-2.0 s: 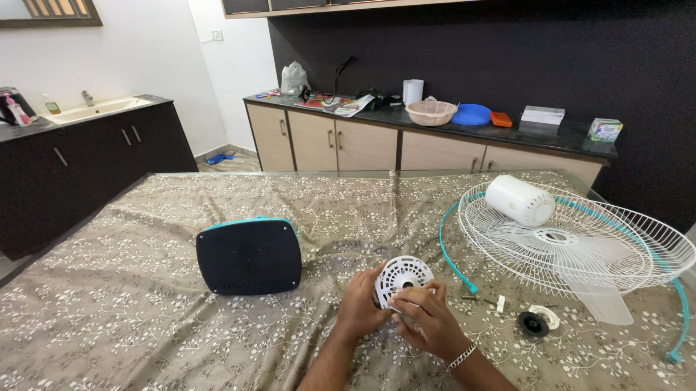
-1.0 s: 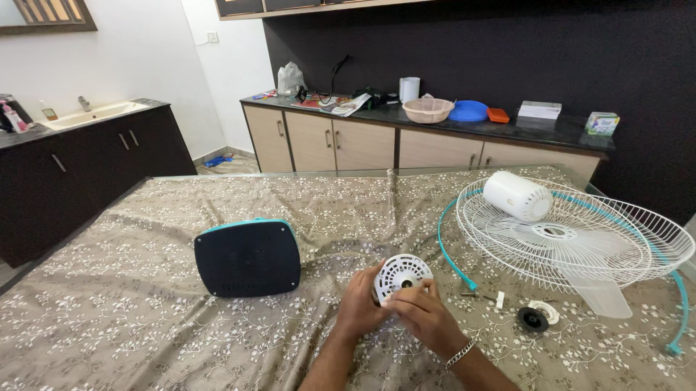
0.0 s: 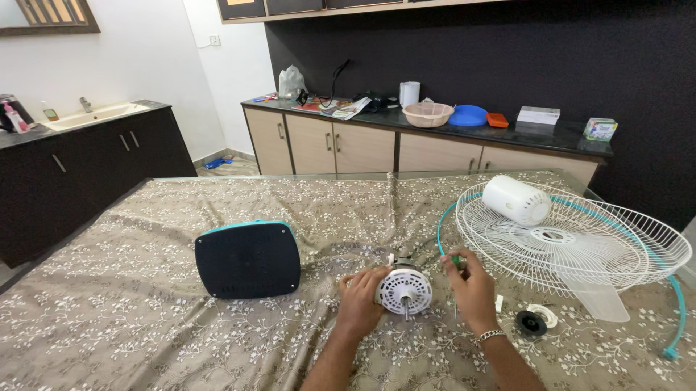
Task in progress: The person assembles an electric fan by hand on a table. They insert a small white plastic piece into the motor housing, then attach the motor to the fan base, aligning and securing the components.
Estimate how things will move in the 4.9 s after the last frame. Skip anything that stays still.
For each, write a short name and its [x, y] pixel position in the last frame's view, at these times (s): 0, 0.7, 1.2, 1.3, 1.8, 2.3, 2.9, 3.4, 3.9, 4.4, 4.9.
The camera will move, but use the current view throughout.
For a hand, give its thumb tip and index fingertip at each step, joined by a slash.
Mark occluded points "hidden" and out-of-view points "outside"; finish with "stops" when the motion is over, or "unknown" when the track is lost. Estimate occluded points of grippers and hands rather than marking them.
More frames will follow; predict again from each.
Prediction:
fan motor with white vented front plate: [405, 289] [392, 286] [392, 285] [393, 284] [397, 283] [398, 271] [404, 277] [421, 292] [422, 301] [387, 282] [375, 277]
white cylindrical motor housing: [517, 201] [517, 201] [517, 201] [517, 201] [517, 201] [517, 201] [511, 205] [543, 239] [562, 249] [495, 221] [429, 270]
green-handled screwdriver: [457, 265] [452, 284] [460, 292] stops
left hand: [395, 307]/[389, 270] [356, 292]/[361, 253] [368, 273]/[367, 288] [372, 271]/[365, 287] [384, 264]/[382, 296] [390, 252]/[381, 264] [387, 268]/[405, 281] [399, 283]/[410, 292] [401, 292]/[419, 300] [366, 279]/[387, 285] [360, 275]/[373, 279]
right hand: [444, 262]/[448, 257] [441, 281]/[446, 277] [405, 296]/[414, 289] [405, 296]/[414, 290] [403, 300]/[413, 283] [407, 289]/[415, 278] [494, 230]/[521, 211] [548, 240]/[588, 217] [555, 265]/[601, 249] [512, 249]/[524, 201] [447, 306]/[444, 249]

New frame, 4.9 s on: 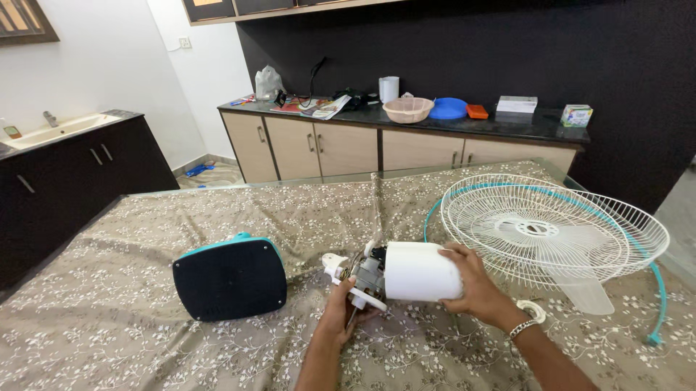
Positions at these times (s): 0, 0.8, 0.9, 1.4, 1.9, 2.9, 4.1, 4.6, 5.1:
fan motor with white vented front plate: [368, 278] [374, 281] [376, 279] [383, 289] [374, 296] [375, 299] [375, 305] [382, 295] [414, 273]
white cylindrical motor housing: [422, 272] [421, 267] [422, 264] [428, 264] [408, 275] [403, 278] [402, 286] [408, 279] [402, 302]
left hand: [352, 277]/[366, 280] [361, 285]/[361, 272] [363, 284]/[363, 268] [375, 292]/[366, 268] [373, 286]/[371, 271] [371, 271]/[379, 276] [376, 280]/[379, 291] [370, 256]/[389, 277] [372, 275]/[365, 270]
right hand: [441, 307]/[437, 250] [448, 262]/[448, 258] [448, 262]/[446, 257] [452, 261]/[454, 247] [431, 272]/[443, 252] [436, 265]/[434, 251] [429, 276]/[431, 258] [407, 313]/[423, 264] [402, 311]/[411, 282]

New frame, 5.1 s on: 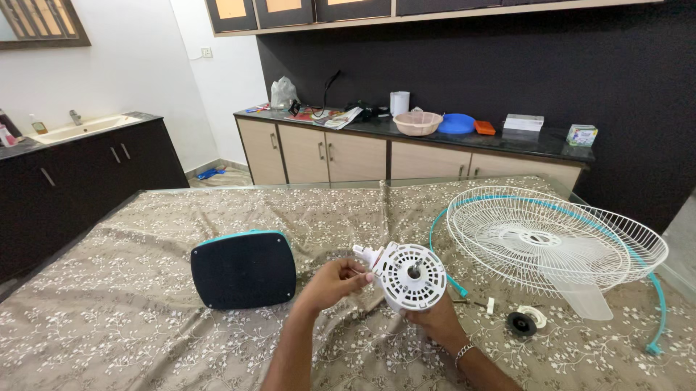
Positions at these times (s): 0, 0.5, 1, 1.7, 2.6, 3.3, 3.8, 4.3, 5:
fan motor with white vented front plate: [412, 277] [398, 286] [396, 283] [400, 280] [398, 273] [389, 275] [390, 279] [390, 276] [399, 268]
white cylindrical motor housing: [400, 304] [392, 320] [391, 319] [390, 319] [391, 309] [389, 311] [392, 314] [389, 312] [391, 307]
left hand: [372, 279]/[364, 275] [375, 317]/[376, 259] [375, 307]/[370, 267] [398, 313]/[386, 253] [395, 307]/[384, 245] [386, 310]/[373, 243] [387, 313]/[381, 248] [384, 309]/[380, 248] [399, 302]/[386, 246]
right hand: [401, 315]/[410, 287] [395, 328]/[403, 293] [398, 331]/[411, 287] [393, 333]/[407, 277] [386, 323]/[412, 275] [385, 324]/[404, 287] [385, 329]/[406, 288] [388, 319]/[421, 268] [391, 315]/[414, 278]

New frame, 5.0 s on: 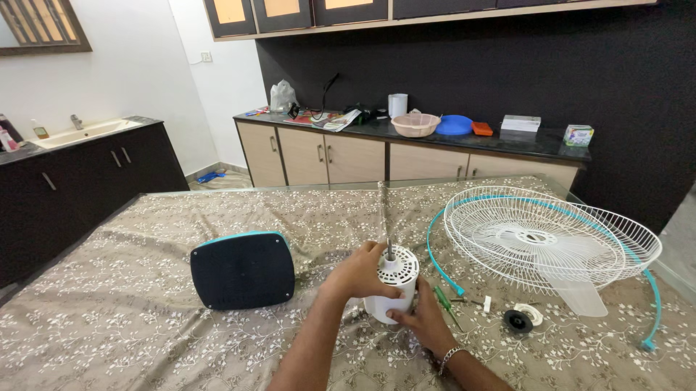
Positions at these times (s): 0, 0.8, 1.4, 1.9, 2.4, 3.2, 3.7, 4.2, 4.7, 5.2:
fan motor with white vented front plate: [396, 266] [394, 262] [394, 259] [391, 263] [386, 267] [385, 265] [382, 265] [380, 266] [384, 266] [387, 265]
left hand: [395, 299]/[383, 244] [402, 286]/[380, 243] [404, 284]/[379, 243] [401, 290]/[379, 241] [391, 286]/[373, 245] [373, 275]/[362, 247] [370, 278]/[363, 247] [370, 279]/[364, 247] [360, 276]/[364, 251] [359, 279]/[361, 254]
right hand: [388, 313]/[411, 275] [384, 315]/[411, 271] [384, 315]/[406, 281] [387, 312]/[415, 260] [387, 312]/[407, 263] [388, 309]/[411, 269] [387, 312]/[408, 272] [387, 310]/[405, 277] [388, 310]/[409, 275] [390, 308]/[413, 273]

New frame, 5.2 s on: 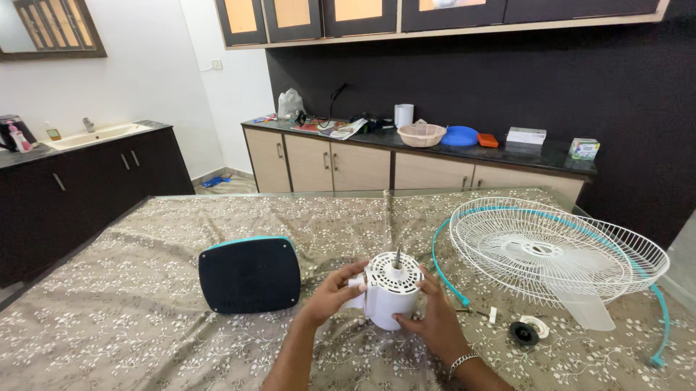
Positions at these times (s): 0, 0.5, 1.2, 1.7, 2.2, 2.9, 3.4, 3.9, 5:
fan motor with white vented front plate: [394, 274] [400, 272] [396, 274] [392, 272] [397, 272] [396, 275] [395, 276] [409, 299] [398, 310]
white cylindrical motor housing: [389, 306] [388, 305] [387, 307] [388, 306] [390, 310] [389, 309] [394, 286] [398, 267] [387, 279]
left hand: [366, 287]/[368, 262] [377, 292]/[378, 270] [378, 282]/[373, 259] [377, 287]/[369, 258] [402, 299]/[381, 254] [397, 308]/[385, 247] [390, 305]/[396, 251] [398, 323]/[411, 287] [293, 238]/[269, 216]
right hand: [396, 317]/[420, 282] [396, 296]/[414, 281] [390, 308]/[407, 283] [386, 321]/[404, 279] [409, 305]/[429, 277] [418, 298]/[426, 286] [420, 302]/[425, 285] [419, 294]/[427, 270] [417, 299]/[411, 280]

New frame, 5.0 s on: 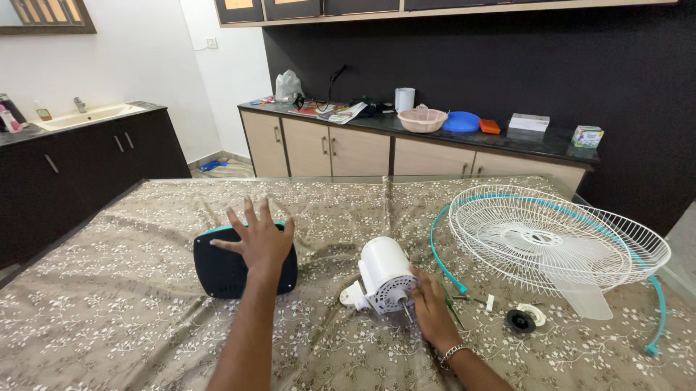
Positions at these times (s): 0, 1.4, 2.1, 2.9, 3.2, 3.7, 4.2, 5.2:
fan motor with white vented front plate: [396, 295] [398, 293] [396, 290] [394, 290] [396, 290] [396, 291] [396, 290] [411, 283]
teal fan base with black underside: [245, 262] [277, 274] [275, 260] [265, 258] [270, 253] [273, 253] [275, 263] [280, 263]
left hand: [290, 222]/[265, 200] [332, 296]/[344, 273] [319, 291]/[332, 264] [321, 279]/[330, 259] [332, 261]/[336, 244] [333, 275]/[336, 242] [309, 326]/[333, 296] [399, 298]/[404, 256]
right hand: [415, 286]/[410, 266] [405, 291]/[413, 266] [397, 308]/[392, 284] [396, 304]/[387, 290] [397, 306]/[388, 291] [395, 305]/[387, 289] [394, 305]/[389, 288] [396, 296]/[420, 260]

